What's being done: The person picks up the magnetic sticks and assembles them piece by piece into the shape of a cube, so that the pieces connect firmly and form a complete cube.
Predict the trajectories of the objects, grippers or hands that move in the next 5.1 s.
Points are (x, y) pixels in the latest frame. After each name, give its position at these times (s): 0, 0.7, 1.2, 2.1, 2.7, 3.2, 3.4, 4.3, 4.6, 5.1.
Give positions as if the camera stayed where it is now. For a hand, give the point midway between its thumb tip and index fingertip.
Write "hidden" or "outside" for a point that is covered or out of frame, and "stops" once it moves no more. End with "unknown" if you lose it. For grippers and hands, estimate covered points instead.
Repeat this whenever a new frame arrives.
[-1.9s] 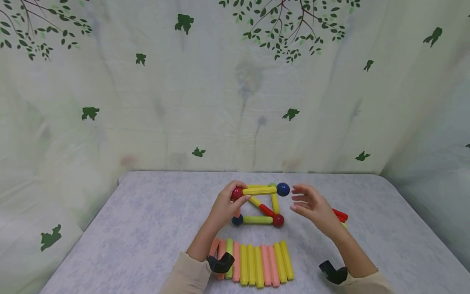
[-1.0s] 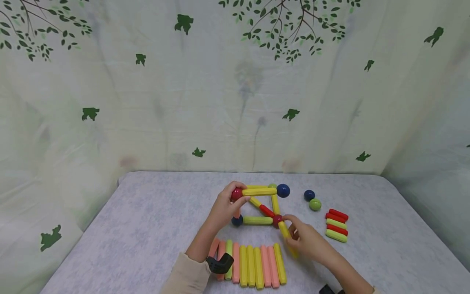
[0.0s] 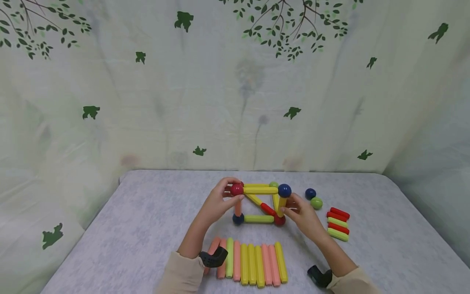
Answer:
long yellow magnetic stick: (282, 206) (283, 203) (283, 203) (283, 203) (283, 203) (283, 203) (283, 203) (283, 205) (276, 210) (264, 217)
long pink magnetic stick: (211, 252) (211, 252) (209, 255) (235, 217) (257, 214) (256, 207) (257, 204) (257, 201) (252, 196) (250, 193)
short green magnetic stick: (338, 234) (338, 234) (338, 239) (273, 216) (274, 216) (274, 214) (272, 212) (273, 212) (266, 213) (256, 211)
left hand: (236, 189) (211, 216) (210, 247) (228, 212) (248, 212) (239, 195) (239, 193) (238, 188) (234, 179) (232, 171)
right hand: (273, 202) (312, 223) (323, 239) (262, 218) (255, 214) (254, 210) (254, 208) (275, 188) (269, 193) (259, 199)

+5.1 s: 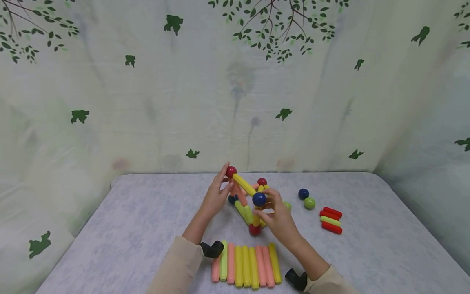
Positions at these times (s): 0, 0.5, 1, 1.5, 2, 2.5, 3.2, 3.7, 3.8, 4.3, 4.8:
long yellow magnetic stick: (256, 218) (257, 217) (246, 215) (233, 210) (232, 210) (232, 210) (232, 211) stops
long yellow magnetic stick: (275, 264) (275, 264) (275, 264) (275, 264) (275, 264) (280, 268) (260, 195) (256, 194) stops
left hand: (225, 173) (249, 193) (247, 198) (232, 191) (231, 191) (230, 192) (230, 192) (238, 193) stops
right hand: (252, 200) (274, 196) (272, 213) (264, 221) (263, 229) (273, 263) (255, 198) (251, 195) (252, 195) (288, 193) (297, 202)

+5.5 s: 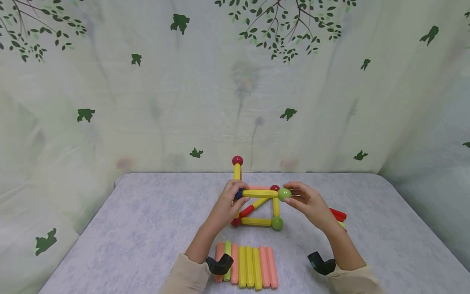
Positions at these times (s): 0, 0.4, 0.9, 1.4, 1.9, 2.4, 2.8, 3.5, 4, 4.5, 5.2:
long pink magnetic stick: (272, 268) (272, 268) (272, 268) (282, 263) (282, 213) (280, 211) stops
long pink magnetic stick: (220, 256) (220, 256) (220, 256) (220, 256) (220, 256) (220, 256) (220, 256) (220, 256) (220, 261) (212, 264) (239, 218)
short red magnetic stick: (336, 229) (336, 229) (336, 229) (336, 229) (336, 229) (336, 229) (336, 229) (336, 229) (336, 229) (336, 233) (283, 221)
left hand: (243, 194) (243, 194) (243, 194) (243, 194) (242, 194) (241, 193) (241, 191) (229, 191) (217, 242) (214, 252) (231, 216)
right hand: (277, 194) (286, 201) (261, 249) (264, 251) (273, 208) (272, 205) (275, 198) (284, 199) (316, 220) (322, 232) (272, 221)

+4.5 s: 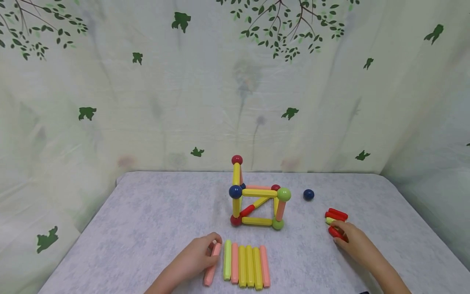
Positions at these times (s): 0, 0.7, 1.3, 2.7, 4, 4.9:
magnetic stick and ball frame: (254, 201) (254, 201) (254, 201) (254, 201) (255, 200) (260, 193)
long yellow magnetic stick: (236, 207) (236, 207) hidden (237, 209) (235, 199) (236, 188)
long pink magnetic stick: (241, 176) (241, 176) (241, 176) (241, 176) (243, 176) (257, 170)
long yellow magnetic stick: (260, 193) (260, 193) (260, 193) (260, 193) (258, 191) (249, 184)
green magnetic ball: (283, 194) (283, 194) (283, 194) (283, 193) (280, 196) (264, 198)
long pink magnetic stick: (281, 211) (281, 211) (281, 211) (282, 205) (277, 214) (261, 216)
long pink magnetic stick: (212, 264) (239, 218) (255, 214) (253, 205) (250, 202) (247, 197)
short red magnetic stick: (337, 234) (283, 221) (272, 220) (268, 214) (266, 217) (253, 212)
left hand: (215, 251) (232, 216) (246, 211) (236, 195) (234, 188) (239, 180)
right hand: (323, 232) (273, 221) (257, 221) (252, 211) (270, 196) (279, 190)

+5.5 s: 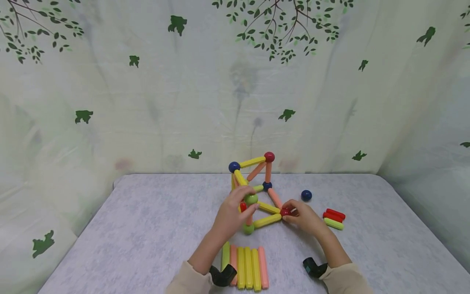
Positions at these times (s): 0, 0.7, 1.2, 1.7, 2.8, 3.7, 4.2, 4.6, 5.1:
green magnetic ball: (251, 198) (235, 197) (235, 197) (236, 197) stops
long pink magnetic stick: (249, 218) (235, 215) (234, 215) (235, 215) (235, 218) (236, 220) hidden hidden hidden
long pink magnetic stick: (263, 268) (263, 268) (264, 270) (267, 230) (261, 197) stops
blue magnetic ball: (306, 196) (306, 196) (306, 196) (306, 196) (306, 196) (306, 196) (300, 194) (284, 197) (284, 197)
left hand: (250, 199) (233, 196) (234, 197) (233, 196) (240, 197) stops
right hand: (275, 213) (266, 222) (257, 267) (261, 232) (255, 198) (290, 186) (290, 192) (276, 195) (281, 202)

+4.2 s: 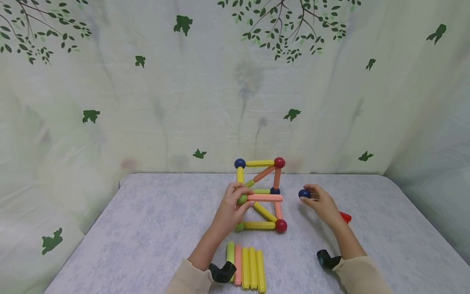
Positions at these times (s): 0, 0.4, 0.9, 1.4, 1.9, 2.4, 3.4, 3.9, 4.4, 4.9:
blue magnetic ball: (305, 194) (290, 197) stops
long yellow magnetic stick: (261, 271) (261, 271) (261, 271) (261, 271) (265, 273) (284, 228) (283, 213) stops
long green magnetic stick: (231, 257) (231, 257) (231, 257) (231, 257) (231, 257) (231, 257) (231, 257) (231, 257) (227, 268) (223, 258)
short green magnetic stick: (339, 225) (339, 225) (339, 225) (339, 225) (339, 225) (339, 225) (339, 225) (339, 225) (339, 227) (328, 225)
left hand: (247, 198) (247, 198) (247, 198) (247, 198) (247, 198) (246, 198) (243, 196) (225, 227) (229, 256) (224, 244)
right hand: (295, 192) (281, 195) (286, 203) (255, 249) (249, 265) (273, 221) (283, 208) (320, 218) (324, 226) (314, 221)

